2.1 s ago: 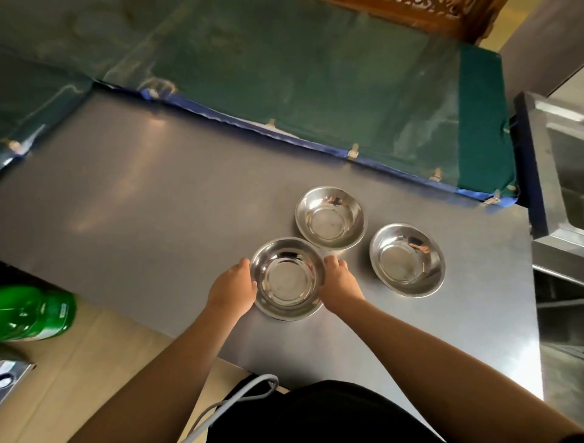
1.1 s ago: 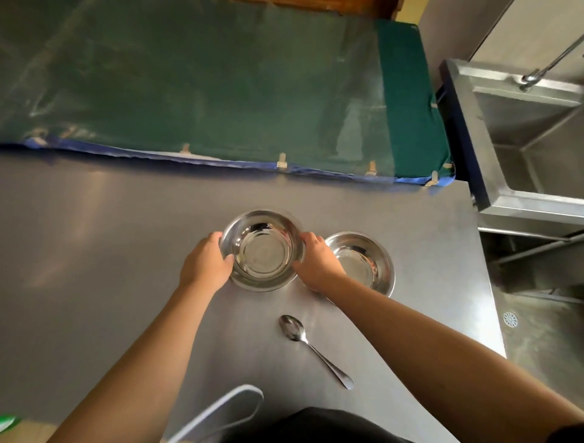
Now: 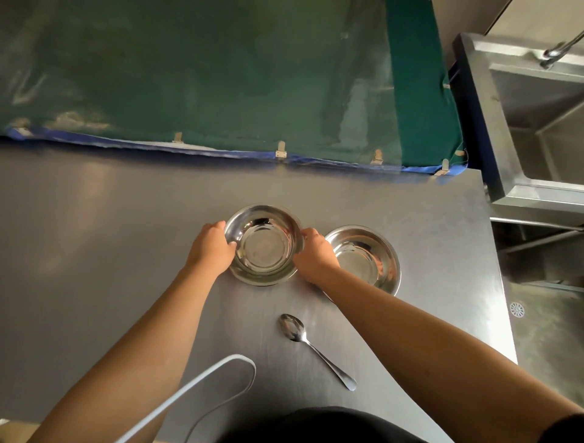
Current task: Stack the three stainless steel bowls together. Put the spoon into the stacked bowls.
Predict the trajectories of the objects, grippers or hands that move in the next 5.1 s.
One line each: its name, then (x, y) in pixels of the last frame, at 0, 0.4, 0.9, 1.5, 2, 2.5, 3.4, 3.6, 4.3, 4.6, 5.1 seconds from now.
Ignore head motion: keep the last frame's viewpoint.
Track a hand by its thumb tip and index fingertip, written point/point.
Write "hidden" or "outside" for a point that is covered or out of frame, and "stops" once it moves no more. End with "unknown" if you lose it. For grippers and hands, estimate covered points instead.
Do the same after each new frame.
stainless steel bowl: (263, 245) (278, 246) (353, 261) (362, 269) (360, 272) (374, 298) (386, 349) (378, 349) (366, 356) (365, 357) (359, 353)
metal spoon: (314, 349) (314, 349) (314, 349) (314, 349) (314, 349) (330, 366) (299, 312) (306, 291) (358, 335) (364, 329) (363, 337)
left hand: (233, 242)/(224, 231) (242, 240)/(240, 233) (318, 256)/(314, 243) (330, 280)/(325, 252) (331, 286)/(322, 267) (324, 363)/(324, 355) (284, 318)/(285, 318) (289, 310)/(290, 308) (357, 330)/(359, 327) (363, 328)/(362, 325) (346, 319)/(343, 304)
right hand: (300, 254)/(303, 236) (322, 254)/(325, 229) (392, 258)/(396, 251) (400, 271)/(400, 259) (395, 283)/(398, 267) (409, 321)/(416, 301) (415, 382)/(434, 359) (406, 382)/(425, 359) (381, 384)/(401, 360) (381, 380)/(401, 359) (386, 373)/(401, 357)

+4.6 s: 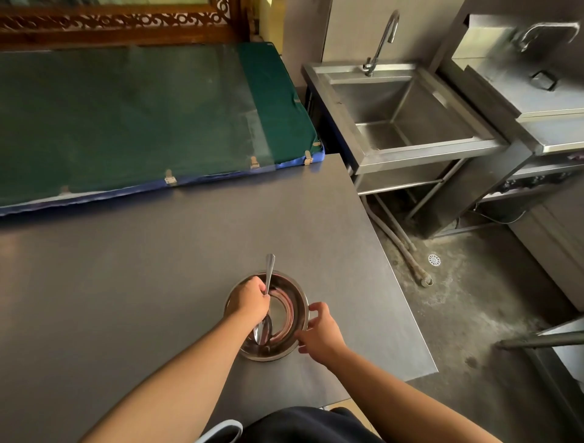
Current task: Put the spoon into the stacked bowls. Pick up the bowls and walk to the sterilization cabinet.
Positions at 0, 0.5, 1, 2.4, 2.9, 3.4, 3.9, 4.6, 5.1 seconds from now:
stainless steel bowl: (274, 317) (268, 315) (247, 302) outside hidden hidden hidden hidden hidden
metal spoon: (266, 294) (266, 300) (242, 295) outside hidden hidden hidden hidden hidden
left hand: (267, 294)/(265, 292) (247, 290)/(243, 280) (206, 304)/(213, 296) outside unknown
right hand: (291, 331)/(305, 308) (293, 323)/(304, 307) (283, 298)/(282, 284) outside unknown

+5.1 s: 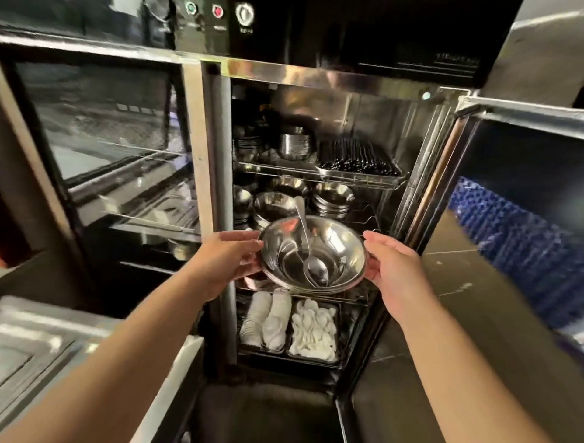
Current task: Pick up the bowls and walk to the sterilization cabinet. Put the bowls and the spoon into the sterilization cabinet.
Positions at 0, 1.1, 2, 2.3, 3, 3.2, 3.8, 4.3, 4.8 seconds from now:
stainless steel bowl: (313, 254) (339, 227) (346, 233) stops
metal spoon: (308, 245) (335, 218) (342, 223) (333, 228) (330, 225) (325, 221) (320, 225) (339, 204) (320, 258)
left hand: (260, 248)/(264, 240) (316, 218)/(312, 217) (332, 221)/(321, 223) (330, 225)/(319, 226) (325, 240)/(320, 226) (316, 250)/(313, 232) (298, 264)/(294, 239) (298, 269)/(292, 243) (297, 269)/(293, 243)
right hand: (366, 243)/(361, 234) (363, 217)/(362, 214) (365, 227)/(366, 225) (363, 229)/(362, 226) (346, 224)/(349, 219) (335, 224)/(333, 220) (330, 232)/(328, 236) (333, 212)/(332, 216) (325, 262)/(318, 261)

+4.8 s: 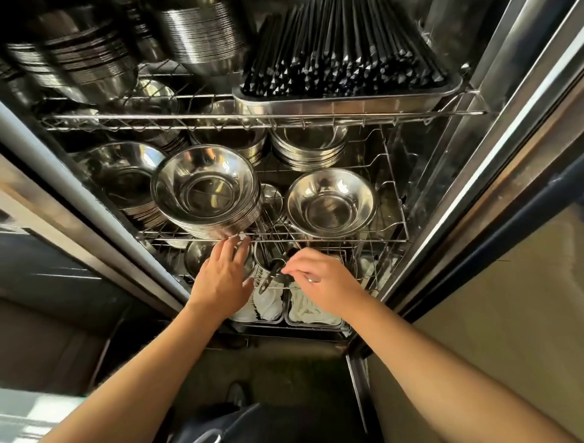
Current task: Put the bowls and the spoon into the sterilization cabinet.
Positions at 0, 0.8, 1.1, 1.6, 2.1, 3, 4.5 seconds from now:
stainless steel bowl: (330, 203) (330, 203) (330, 203) (330, 203) (330, 203) (320, 204) (308, 205)
left hand: (255, 281)/(243, 237) (252, 282)/(246, 233) (256, 281)/(247, 231) (256, 280)/(247, 233) (282, 253)/(274, 220) (308, 235)/(296, 208) (299, 238)/(281, 211)
right hand: (296, 272)/(284, 273) (302, 274)/(297, 275) (296, 273)/(292, 269) (295, 285)/(287, 259) (309, 242)/(310, 220) (317, 243)/(357, 192) (313, 242)/(337, 193)

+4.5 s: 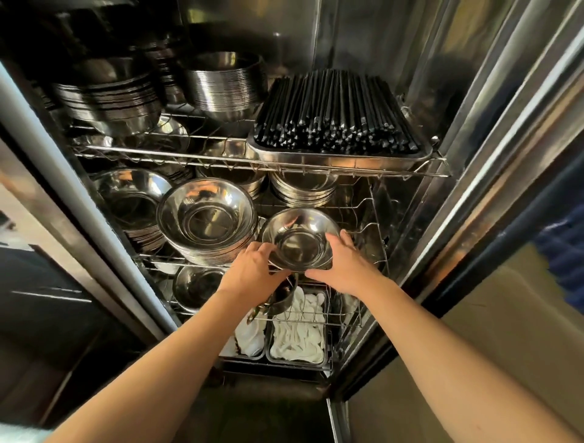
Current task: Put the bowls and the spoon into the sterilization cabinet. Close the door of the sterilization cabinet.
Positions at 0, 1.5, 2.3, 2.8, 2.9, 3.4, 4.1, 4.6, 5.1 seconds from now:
glass cabinet door with steel frame: (506, 315) (506, 315) hidden hidden hidden hidden hidden (122, 310) (161, 205)

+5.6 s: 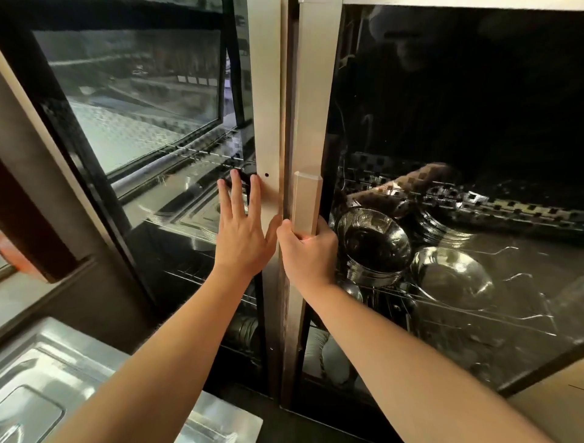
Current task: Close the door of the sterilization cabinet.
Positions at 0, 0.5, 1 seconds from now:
glass cabinet door with steel frame: (429, 219) (429, 227) (469, 260)
left hand: (283, 219)/(252, 178) (281, 219)/(252, 177) (265, 217)/(241, 161)
right hand: (284, 221)/(282, 221) (287, 218)/(287, 219) (273, 232)/(284, 232)

